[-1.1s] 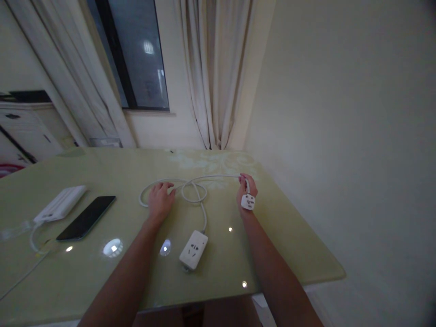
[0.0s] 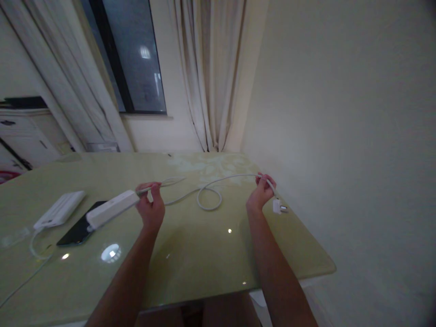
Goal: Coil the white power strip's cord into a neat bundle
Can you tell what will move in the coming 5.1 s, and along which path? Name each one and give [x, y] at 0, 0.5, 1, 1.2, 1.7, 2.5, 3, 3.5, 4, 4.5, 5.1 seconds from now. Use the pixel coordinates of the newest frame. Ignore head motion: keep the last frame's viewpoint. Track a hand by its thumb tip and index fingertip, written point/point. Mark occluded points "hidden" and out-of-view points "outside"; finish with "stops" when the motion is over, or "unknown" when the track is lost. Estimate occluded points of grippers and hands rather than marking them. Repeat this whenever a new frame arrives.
white power strip with cord: [112, 210] [163, 179] [92, 57] outside [214, 192] [174, 183] [172, 185] stops
left hand: [155, 187]/[159, 185] [140, 156]/[147, 147] [48, 82]/[81, 96] [54, 95]/[84, 95] [189, 206]/[192, 202] [157, 193]/[157, 191] [196, 201]/[201, 192] unknown
right hand: [265, 177]/[266, 177] [262, 142]/[255, 140] [272, 57]/[261, 76] [268, 62]/[259, 75] [223, 181]/[220, 186] [207, 196]/[203, 195] [202, 200]/[200, 204] [207, 197]/[207, 204] [212, 194]/[209, 203] [210, 192]/[214, 199] [210, 197]/[212, 193]

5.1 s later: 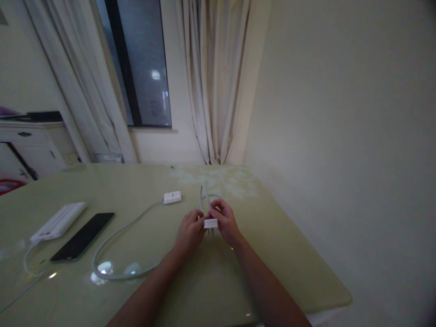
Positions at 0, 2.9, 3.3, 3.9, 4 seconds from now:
right hand: [211, 211]/[214, 207] [205, 211]/[203, 218] stops

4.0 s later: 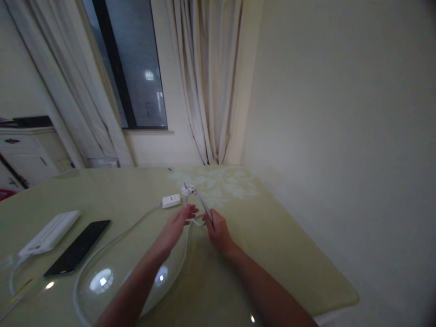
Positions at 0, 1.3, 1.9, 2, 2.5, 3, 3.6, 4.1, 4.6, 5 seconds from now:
left hand: [187, 206]/[192, 210] [191, 219]/[193, 217] [178, 205]/[179, 210] [189, 209]/[185, 207] [197, 220]/[199, 208] [191, 220]/[195, 211] [208, 233]/[202, 236] [212, 253]/[209, 256] [204, 226]/[203, 234] [192, 213]/[197, 216]
right hand: [204, 216]/[201, 220] [202, 227]/[203, 238] [209, 219]/[208, 230] [223, 209]/[217, 224] [235, 199]/[233, 211] [232, 196]/[230, 209] [229, 197]/[222, 207] [219, 206]/[217, 207] [225, 200]/[218, 204] [179, 246]/[184, 216]

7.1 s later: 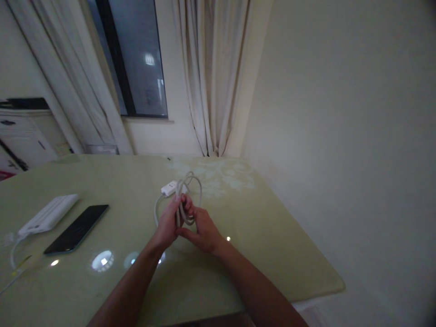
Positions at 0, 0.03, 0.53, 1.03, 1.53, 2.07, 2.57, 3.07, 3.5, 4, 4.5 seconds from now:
white power strip with cord: [169, 188] [169, 188] [168, 189] [167, 188] [167, 188] [168, 189] [173, 193] [167, 197] [166, 197] [168, 187] [172, 184]
left hand: [181, 196]/[184, 205] [183, 197]/[186, 205] [188, 197]/[188, 204] [188, 198]/[192, 199] [193, 202]/[199, 210] [199, 208]/[202, 199] [209, 217]/[204, 225] [211, 227]/[203, 226] [199, 228]/[198, 229] [185, 205]/[184, 199] unknown
right hand: [177, 231]/[181, 216] [177, 231]/[180, 215] [186, 232]/[181, 214] [189, 230]/[181, 221] [186, 232]/[179, 223] [194, 210]/[190, 213] [221, 192]/[219, 192] [230, 192]/[213, 198] [215, 203]/[215, 204] [212, 201]/[213, 203] [214, 199]/[212, 199]

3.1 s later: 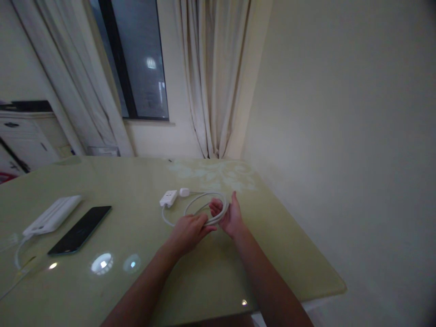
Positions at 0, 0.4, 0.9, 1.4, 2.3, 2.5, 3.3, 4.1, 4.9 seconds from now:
white power strip with cord: [169, 198] [168, 198] [171, 189] [175, 185] [211, 192] [212, 193] [209, 196] [224, 210] [260, 188]
left hand: [213, 228]/[204, 227] [201, 229]/[199, 230] [187, 206]/[185, 200] unknown
right hand: [231, 193]/[215, 199] [216, 204]/[217, 205] [213, 202]/[215, 204] [215, 200]/[213, 201] [208, 207]/[206, 206] [209, 208]/[209, 211] [207, 210]/[207, 211] [202, 211]/[205, 205] [238, 177]/[239, 176]

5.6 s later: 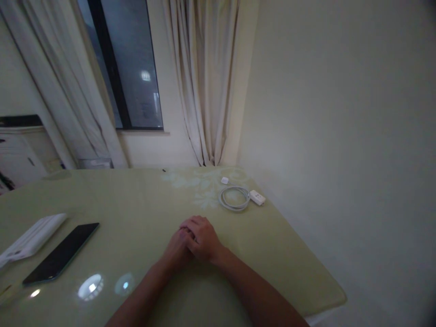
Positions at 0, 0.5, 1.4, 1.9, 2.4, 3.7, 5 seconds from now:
white power strip with cord: [257, 197] [257, 197] [257, 197] [257, 197] [257, 197] [257, 197] [222, 208]
right hand: [181, 234]/[180, 229] [180, 234]/[179, 230] [183, 233]/[179, 232] [183, 233]/[179, 232] [183, 234]/[180, 233] [183, 233]/[179, 233] [180, 243]/[183, 241]

